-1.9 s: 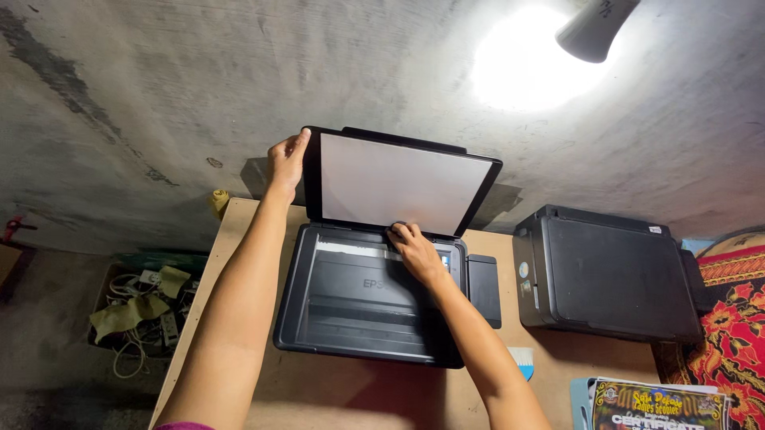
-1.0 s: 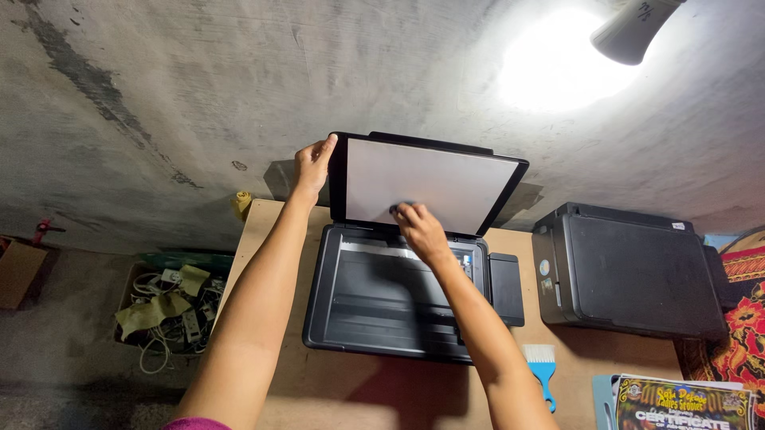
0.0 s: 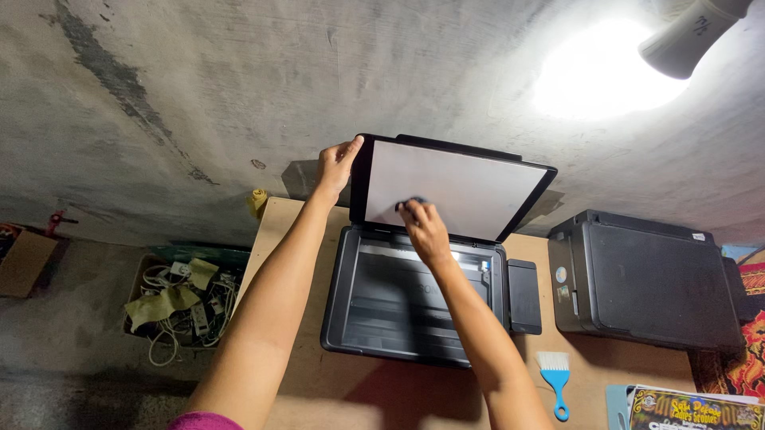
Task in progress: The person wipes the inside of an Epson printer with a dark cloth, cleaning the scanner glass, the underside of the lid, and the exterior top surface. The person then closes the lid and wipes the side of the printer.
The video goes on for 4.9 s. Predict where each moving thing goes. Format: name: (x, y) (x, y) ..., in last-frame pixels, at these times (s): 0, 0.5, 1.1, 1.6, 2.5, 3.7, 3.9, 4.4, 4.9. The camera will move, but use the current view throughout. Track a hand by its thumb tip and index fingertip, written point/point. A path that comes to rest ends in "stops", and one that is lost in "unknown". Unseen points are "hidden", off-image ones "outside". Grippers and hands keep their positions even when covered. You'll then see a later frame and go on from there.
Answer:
dark cleaning cloth: (409, 205) (408, 191) (389, 214) (400, 170) (384, 204) (409, 148) (396, 174) (389, 216) (421, 168)
black scanner lid with white underside: (448, 190) (450, 193) (451, 192) (451, 195) (459, 197) (462, 196) (460, 194) stops
left hand: (361, 137)/(350, 165) (363, 141)/(350, 167) (360, 145)/(364, 163) (362, 148)/(368, 158) (369, 152)/(372, 156) stops
right hand: (410, 218)/(401, 204) (408, 206)/(401, 193) (388, 222)/(385, 213) (394, 184)/(389, 172) (386, 215)/(376, 204) (420, 167)/(408, 149) (396, 185)/(387, 174) (399, 232)/(383, 217) (432, 184)/(420, 166)

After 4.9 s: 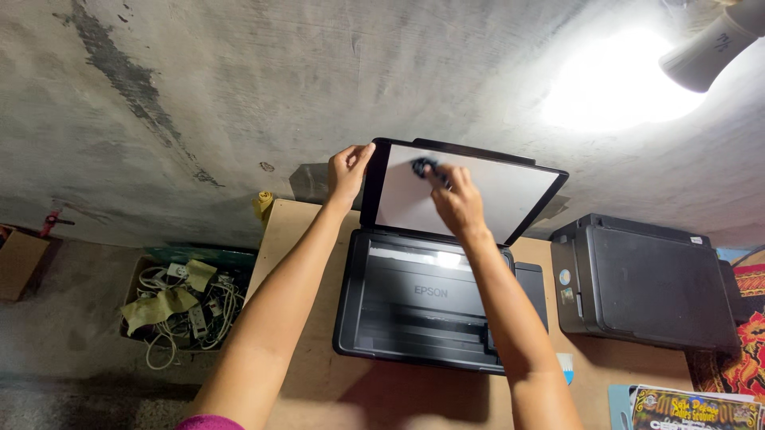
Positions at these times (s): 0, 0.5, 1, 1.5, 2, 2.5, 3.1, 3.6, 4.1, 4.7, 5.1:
dark cleaning cloth: (426, 168) (403, 236) (454, 160) (425, 237) (471, 173) (450, 239) (467, 215) (496, 209) (489, 217) (562, 176) (490, 240)
left hand: (372, 145)/(375, 155) (382, 145)/(369, 161) (379, 144)/(363, 162) stops
right hand: (436, 185)/(424, 167) (419, 247)/(401, 233) (464, 178)/(452, 159) (434, 250)/(420, 236) (482, 190)/(472, 173) (464, 250)/(449, 237) (488, 227)/(472, 212) (514, 218)/(505, 209) (503, 231)/(494, 219) (581, 189)/(575, 176) (500, 247)/(496, 239)

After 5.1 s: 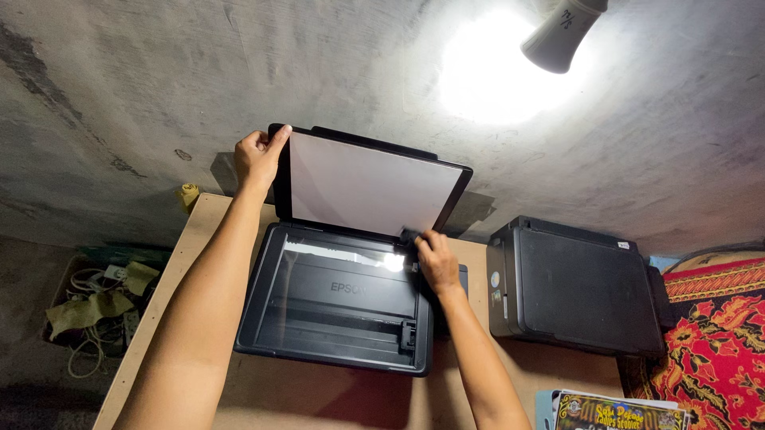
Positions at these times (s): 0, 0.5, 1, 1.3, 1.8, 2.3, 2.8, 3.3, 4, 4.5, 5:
dark cleaning cloth: (411, 238) (470, 168) (427, 233) (453, 207) (418, 215) (417, 204) (389, 214) (385, 202) (369, 237) (369, 161) (347, 231)
right hand: (421, 246)/(416, 237) (477, 187)/(473, 167) (427, 243)/(432, 238) (457, 218)/(460, 209) (425, 228)/(419, 211) (431, 215)/(425, 198) (398, 226)/(389, 208) (398, 215)/(387, 199) (371, 246)/(361, 233) (384, 177)/(370, 155) (349, 239)/(339, 228)

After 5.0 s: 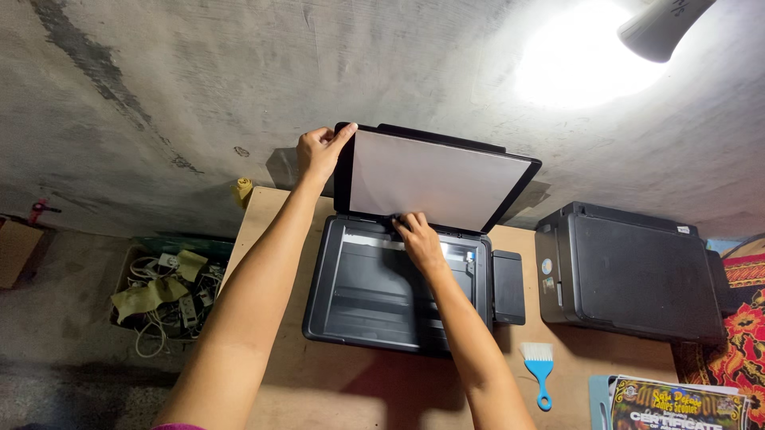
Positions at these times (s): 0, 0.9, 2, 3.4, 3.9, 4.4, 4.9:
dark cleaning cloth: (400, 221) (381, 205) (369, 220) (353, 221) (467, 240) (387, 220) (412, 230)
left hand: (354, 127)/(338, 153) (346, 123)/(328, 155) (352, 132)/(355, 152) (352, 131)/(351, 145) (349, 130)/(347, 146) (348, 129)/(344, 147) (349, 127)/(337, 151)
right hand: (403, 229)/(393, 218) (384, 214)/(378, 203) (379, 235)/(366, 219) (350, 238)/(348, 220) (461, 250)/(461, 236) (384, 235)/(376, 222) (404, 240)/(405, 227)

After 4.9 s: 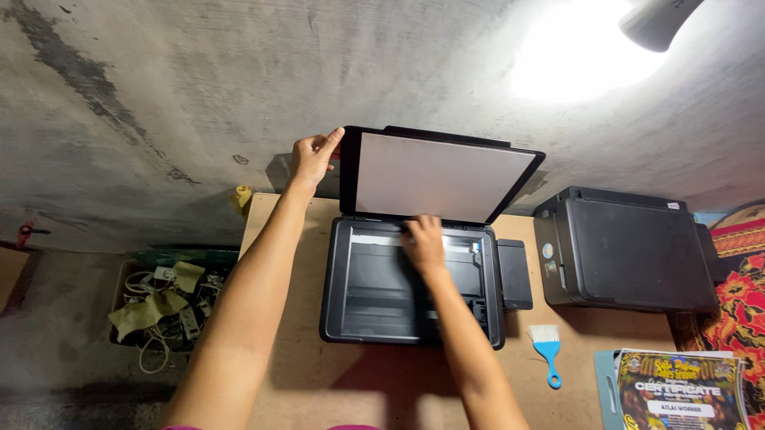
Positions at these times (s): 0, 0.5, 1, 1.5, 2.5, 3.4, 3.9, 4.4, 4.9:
dark cleaning cloth: (412, 225) (455, 230) (359, 231) (481, 233) hidden (538, 304) stops
black scanner lid with white underside: (436, 177) (431, 177) (431, 179) (429, 179) (398, 182) (403, 261) (404, 272) (413, 277) (413, 277)
left hand: (342, 129)/(331, 154) (339, 131)/(331, 156) (337, 134)/(330, 158) (336, 132)/(330, 157) (313, 142)/(308, 153) (311, 285)/(302, 268) (333, 309)/(319, 295) (357, 285)/(349, 269) (360, 227)/(327, 212)
right hand: (406, 236)/(405, 223) (453, 235)/(457, 223) (361, 244)/(355, 231) (475, 247)/(476, 231) (520, 238)/(530, 224) (500, 297)/(510, 280) (479, 320)/(494, 308) (460, 279)/(475, 263) (464, 233)/(491, 218)

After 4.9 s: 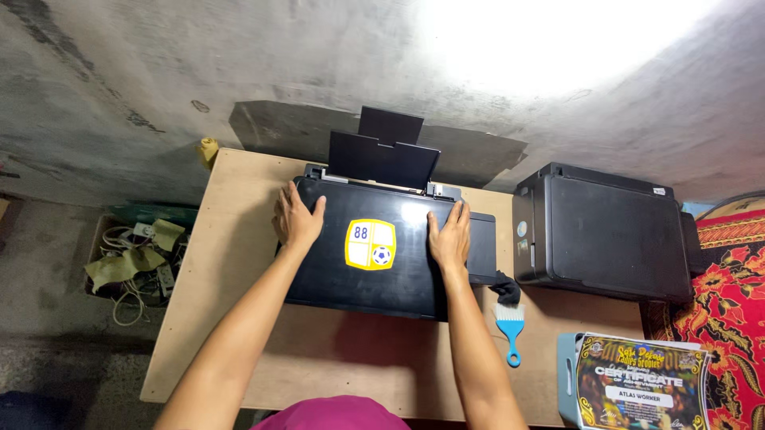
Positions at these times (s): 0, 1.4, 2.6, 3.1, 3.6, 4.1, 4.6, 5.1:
black extendable paper support: (382, 159) (382, 159) (382, 159) (385, 168) (382, 173) (383, 170) (368, 172) (382, 178)
left hand: (322, 199)/(289, 181) (308, 209)/(294, 184) (331, 183)/(309, 165) (344, 152)/(343, 153) (339, 154)/(337, 162) (339, 156)/(340, 158) (335, 156)/(334, 160) (340, 165)/(338, 161)
right hand: (431, 214)/(462, 201) (453, 229)/(463, 215) (444, 181)/(446, 193) (426, 167)/(424, 163) (424, 173)/(421, 171) (427, 167)/(424, 156) (389, 167)/(387, 159) (432, 176)/(427, 177)

